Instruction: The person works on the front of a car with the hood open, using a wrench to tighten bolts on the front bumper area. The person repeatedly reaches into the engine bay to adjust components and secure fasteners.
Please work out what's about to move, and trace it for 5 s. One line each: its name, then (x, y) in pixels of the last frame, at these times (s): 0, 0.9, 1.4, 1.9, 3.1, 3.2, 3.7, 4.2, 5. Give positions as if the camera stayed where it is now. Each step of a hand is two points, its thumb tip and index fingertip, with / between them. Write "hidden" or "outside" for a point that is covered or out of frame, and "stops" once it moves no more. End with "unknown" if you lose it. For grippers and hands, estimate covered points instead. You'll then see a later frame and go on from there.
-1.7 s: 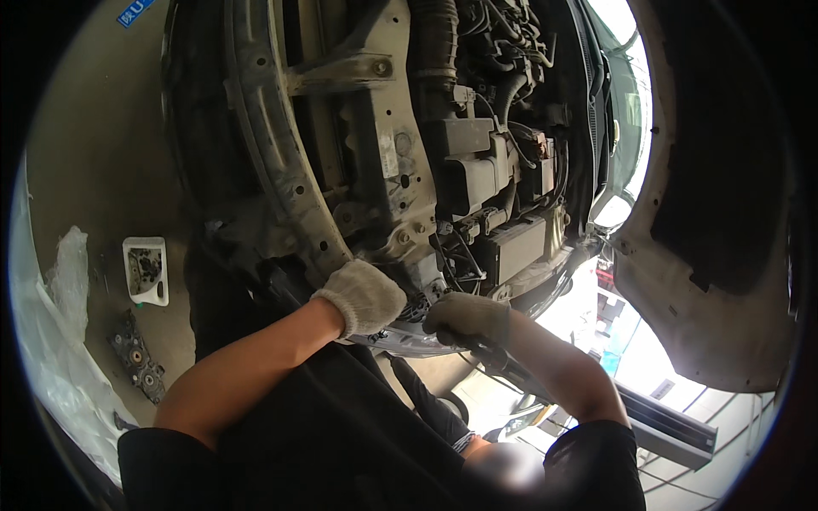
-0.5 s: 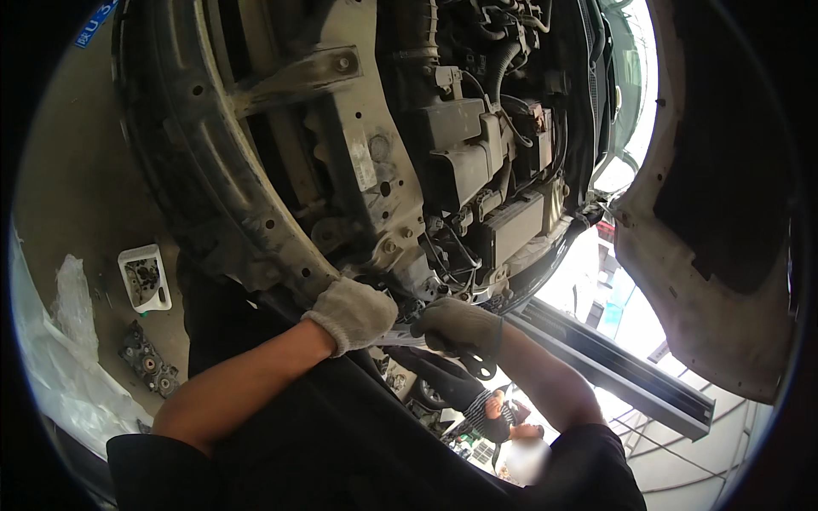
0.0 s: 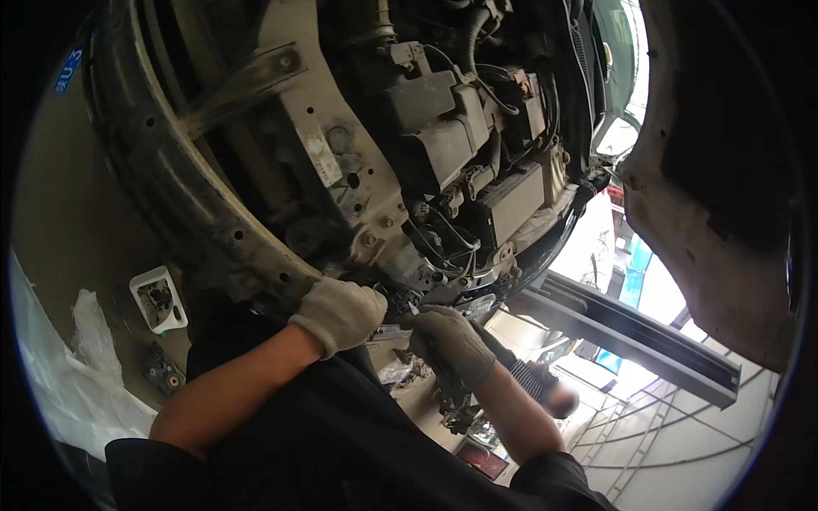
dark-handled scissors: (442, 365) (454, 352) (420, 300) (434, 291) (442, 373) (434, 380) (398, 370) (404, 356) (399, 336)
left hand: (370, 309)/(360, 309) (371, 307)/(363, 306) (370, 305)/(363, 308) (373, 305)/(367, 308) (376, 311)/(363, 306) (377, 313)/(361, 305) (369, 302)/(346, 291) (400, 287)/(397, 270) (379, 367)/(358, 358)
right hand: (414, 313)/(406, 328) (417, 331)/(421, 329) (429, 319)/(433, 311) (444, 315)/(444, 305) (410, 312)/(423, 332) (415, 311)/(417, 333) (408, 338)/(398, 333) (422, 326)/(412, 318) (434, 327)/(431, 307)

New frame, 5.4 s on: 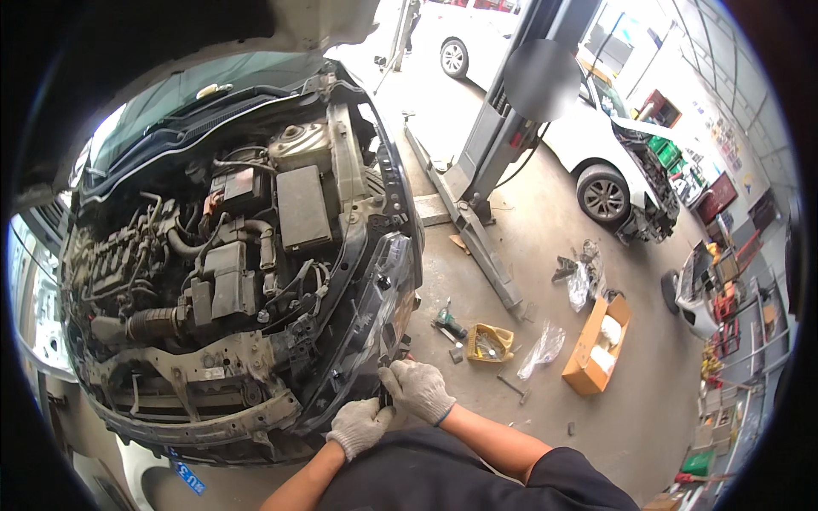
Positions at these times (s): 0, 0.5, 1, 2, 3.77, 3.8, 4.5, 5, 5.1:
dark-handled scissors: (386, 381) (459, 362) (494, 338) (516, 349) hidden hidden hidden hidden hidden
left hand: (390, 411)/(377, 418) (465, 388)/(444, 399) (500, 366)/(485, 366) (461, 388)/(452, 393) (419, 404)/(418, 406) (421, 399)/(421, 403) (357, 365)/(364, 373) (335, 403)/(345, 417) (334, 394)/(345, 406)
right hand: (383, 382)/(390, 376) (464, 366)/(470, 362) (498, 357)/(495, 355) (517, 354)/(514, 359) (489, 349)/(486, 349) (481, 332)/(475, 332) (494, 409)/(463, 403) (673, 414)/(658, 434) (679, 416)/(666, 433)

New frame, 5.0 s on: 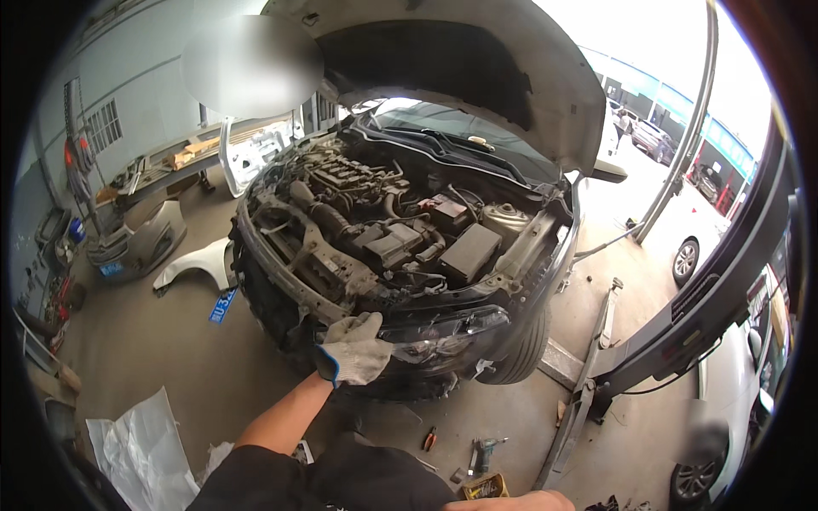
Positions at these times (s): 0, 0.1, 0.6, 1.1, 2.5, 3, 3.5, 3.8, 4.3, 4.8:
left hand: (362, 320)/(356, 327) (368, 322)/(363, 328) (349, 344)/(354, 349) (367, 294)/(370, 304) (459, 431)/(451, 429) (466, 482)/(459, 470) (477, 494)/(474, 485) (459, 491)/(444, 483) (428, 401)/(434, 399) (319, 370)/(321, 375)
right hand: outside outside outside/(404, 508) (351, 449)/(329, 422) (428, 446)/(446, 436) (477, 451)/(478, 443) (518, 428)/(529, 411) (507, 414)/(500, 393) (467, 365)/(467, 351) (481, 452)/(481, 462)

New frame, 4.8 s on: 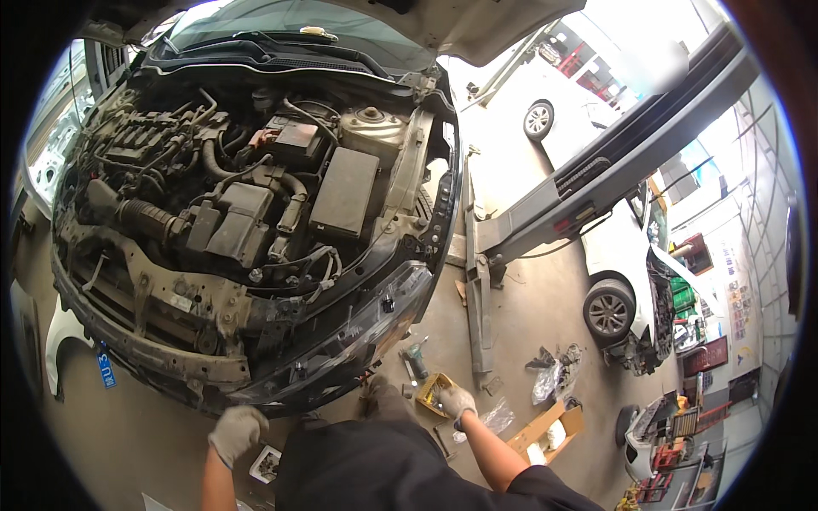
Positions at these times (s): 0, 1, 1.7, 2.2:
left hand: (255, 425)/(261, 428) (316, 451)/(315, 444) (403, 409)/(391, 406) (354, 444)/(351, 442)
right hand: (441, 392)/(444, 398) (453, 329)/(453, 337) (369, 404)/(371, 399) (335, 464)/(339, 448)

